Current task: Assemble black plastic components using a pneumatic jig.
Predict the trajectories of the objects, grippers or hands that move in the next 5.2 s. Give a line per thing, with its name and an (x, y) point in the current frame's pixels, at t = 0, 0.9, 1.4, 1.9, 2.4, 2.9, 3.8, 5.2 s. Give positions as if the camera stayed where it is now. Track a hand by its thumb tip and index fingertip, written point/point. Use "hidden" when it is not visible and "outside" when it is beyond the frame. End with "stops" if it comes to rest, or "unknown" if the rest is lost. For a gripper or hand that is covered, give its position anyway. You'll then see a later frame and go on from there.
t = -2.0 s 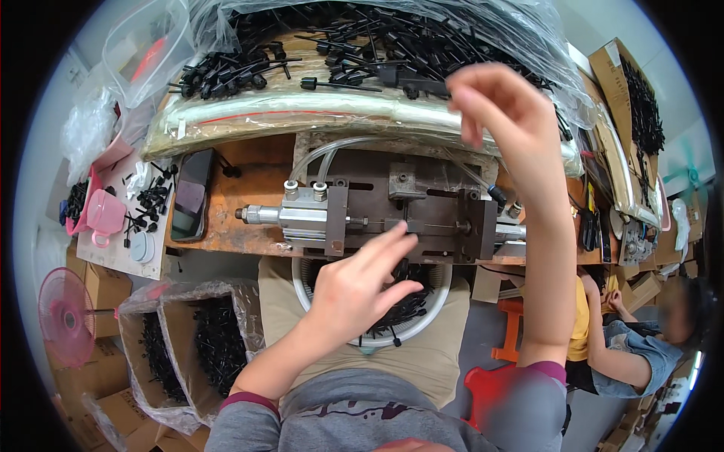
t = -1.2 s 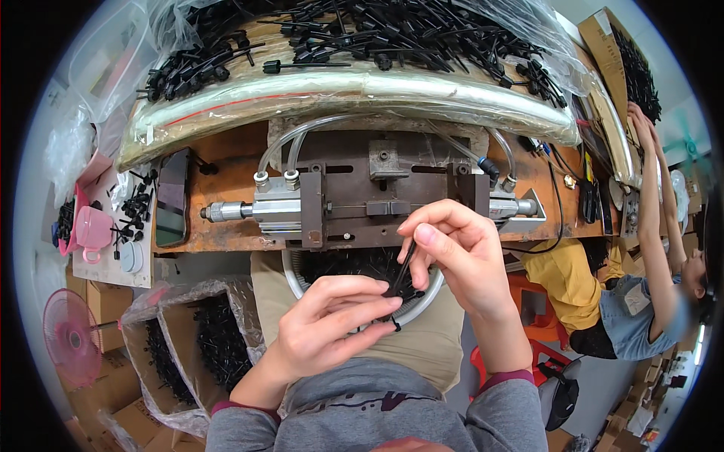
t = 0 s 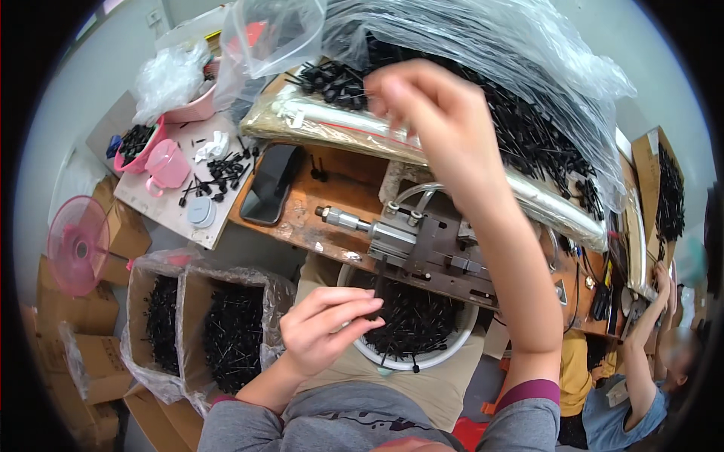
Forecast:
bunch of black plastic stems: hidden (555, 166) (512, 135) (541, 123) (566, 165) (495, 284) (484, 304) (495, 314)
left hand: (377, 323)/(375, 302) (451, 269)/(469, 245) (444, 324)/(458, 300) (442, 332)/(453, 301) (449, 297)/(457, 259) (446, 310)/(458, 287) (461, 336)/(469, 285) (461, 351)/(478, 314)
right hand: (382, 84)/(372, 85) (528, 162)/(536, 144) (505, 150)/(515, 130) (529, 127)/(527, 123) (571, 161)/(561, 157) (505, 272)/(492, 269) (474, 310)/(482, 291) (485, 317)/(498, 302)

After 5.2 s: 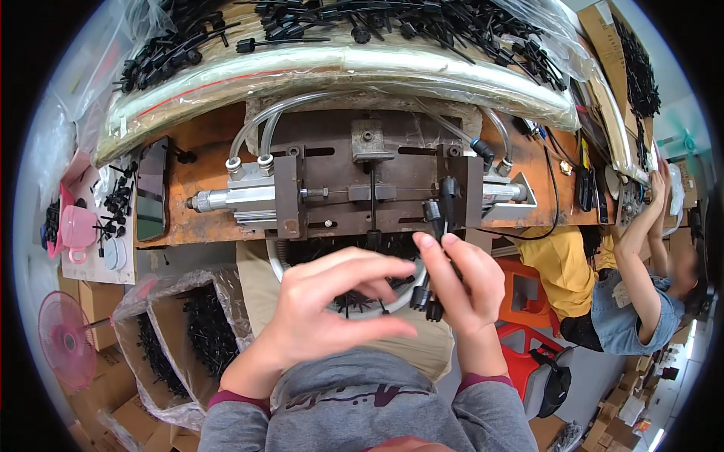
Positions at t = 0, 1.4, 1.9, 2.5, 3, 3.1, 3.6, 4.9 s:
bunch of black plastic stems: (436, 251) (448, 248) (437, 263) (458, 253) (459, 254) (459, 252) (448, 251) (460, 253)
left hand: (401, 313)/(405, 262) (394, 281)/(393, 232) (389, 294)/(403, 255) (370, 262)/(371, 237) (374, 252)/(375, 231) (371, 253)/(374, 230) (386, 315)/(398, 295) (379, 312)/(373, 284)
right hand: (423, 258)/(431, 238) (454, 247)/(459, 231) (419, 273)/(425, 249) (452, 248)/(463, 226) (454, 251)/(472, 220) (453, 249)/(470, 218) (440, 248)/(438, 218) (432, 251)/(439, 217)

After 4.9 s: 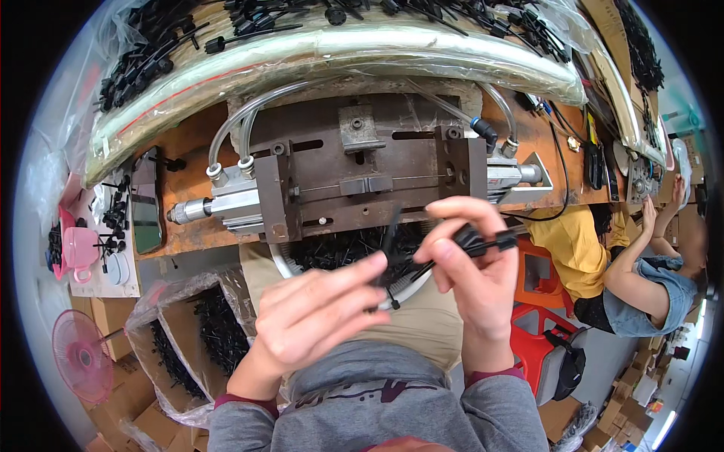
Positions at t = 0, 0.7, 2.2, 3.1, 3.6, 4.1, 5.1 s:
bunch of black plastic stems: (464, 246) (458, 282) hidden hidden hidden hidden hidden
black plastic stem with cap: (389, 243) (365, 176) hidden hidden hidden hidden hidden
black plastic stem with cap: hidden hidden (366, 181) (357, 318) (313, 296) (139, 53) hidden
black plastic stem with cap: hidden hidden (459, 218) (368, 181) (366, 173) hidden hidden
left hand: (380, 312)/(371, 285) (380, 248)/(369, 227) (367, 256)/(371, 235) (374, 317)/(368, 288) (338, 296)/(351, 268) (144, 55)/(158, 46) unknown
right hand: (433, 246)/(438, 208) (437, 263)/(446, 248) (418, 246)/(442, 206) (386, 256)/(385, 235) (378, 250)/(374, 229) (371, 26)/(363, 12) (279, 3)/outside

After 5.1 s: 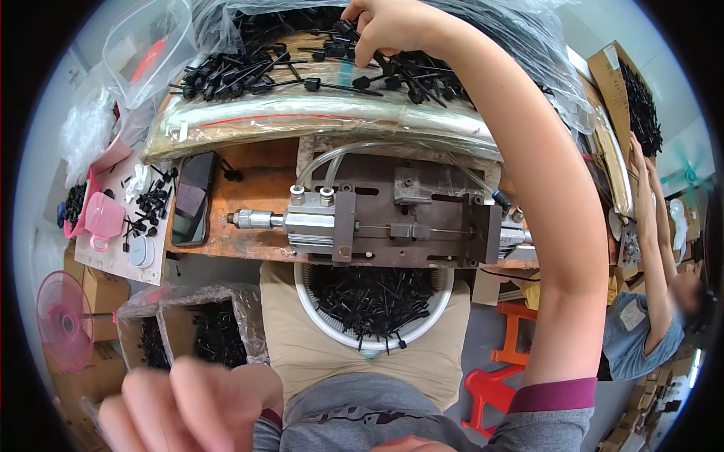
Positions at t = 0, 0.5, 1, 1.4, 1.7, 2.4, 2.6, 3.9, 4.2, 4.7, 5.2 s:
bunch of black plastic stems: (345, 41) (344, 57) outside (472, 26) (488, 119) (430, 299) (455, 287) (468, 289) (462, 290) (453, 290) (463, 291)
black plastic stem with cap: hidden hidden hidden hidden hidden (414, 269) (402, 235) hidden hidden hidden hidden
black plastic stem with cap: hidden hidden hidden hidden hidden hidden hidden hidden hidden (417, 268) (403, 223)
right hand: (359, 63)/(351, 37) (366, 75)/(361, 52) outside (458, 18)/(444, 13) (443, 123)/(455, 91) (429, 295)/(427, 270) (442, 283)/(446, 265) (451, 280)/(465, 270) (452, 284)/(468, 278) (447, 293)/(452, 274) (459, 283)/(470, 278)

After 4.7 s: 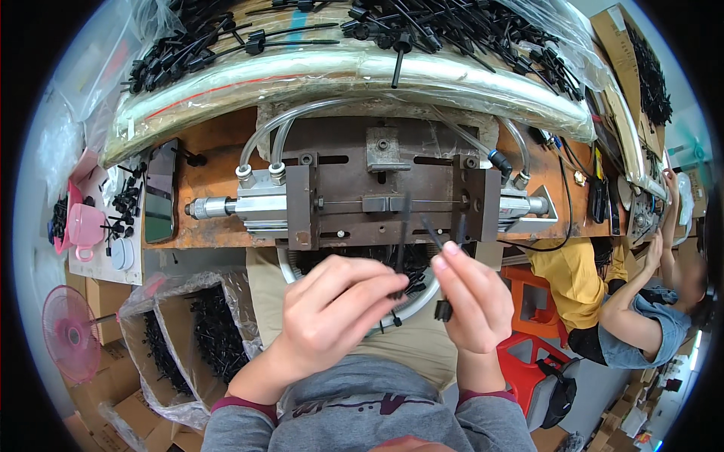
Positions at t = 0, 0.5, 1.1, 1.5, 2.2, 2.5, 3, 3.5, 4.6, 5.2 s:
bunch of black plastic stems: (446, 275) (458, 276) (460, 266) hidden hidden hidden hidden hidden hidden hidden
black plastic stem with cap: (402, 249) (386, 194) hidden hidden hidden hidden hidden hidden hidden hidden
black plastic stem with cap: hidden hidden (393, 227) (387, 194) hidden hidden hidden hidden hidden hidden
black plastic stem with cap: hidden hidden hidden (486, 247) (390, 199) (390, 190) hidden hidden hidden hidden
left hand: (390, 300)/(395, 275) (383, 265)/(386, 244) (388, 289)/(395, 265) (385, 264)/(391, 242) (386, 341)/(385, 321) outside outside outside outside/(533, 449) outside
right hand: (439, 277)/(444, 256) (453, 265)/(466, 262) (442, 267)/(457, 246) (459, 303)/(491, 242) (395, 271)/(397, 252) (393, 260)/(395, 245) (396, 260)/(401, 251) (362, 319)/(359, 307) (359, 322)/(366, 318) (368, 330)/(376, 332)

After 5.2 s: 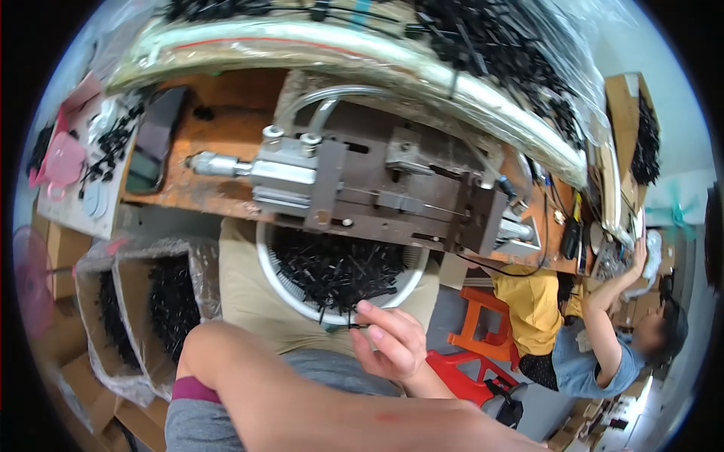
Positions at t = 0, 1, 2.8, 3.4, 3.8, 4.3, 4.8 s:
bunch of black plastic stems: hidden hidden (459, 42) (459, 42) (421, 30) (410, 21) (418, 14)
left hand: outside outside outside (432, 407)/(472, 381) outside (335, 361)/outside (309, 339)/outside
right hand: (352, 323)/(368, 325) (354, 325)/(374, 329) (381, 419)/(393, 431) (478, 84)/(464, 53) (432, 39)/(418, 6) (429, 39)/outside (419, 33)/(409, 8)

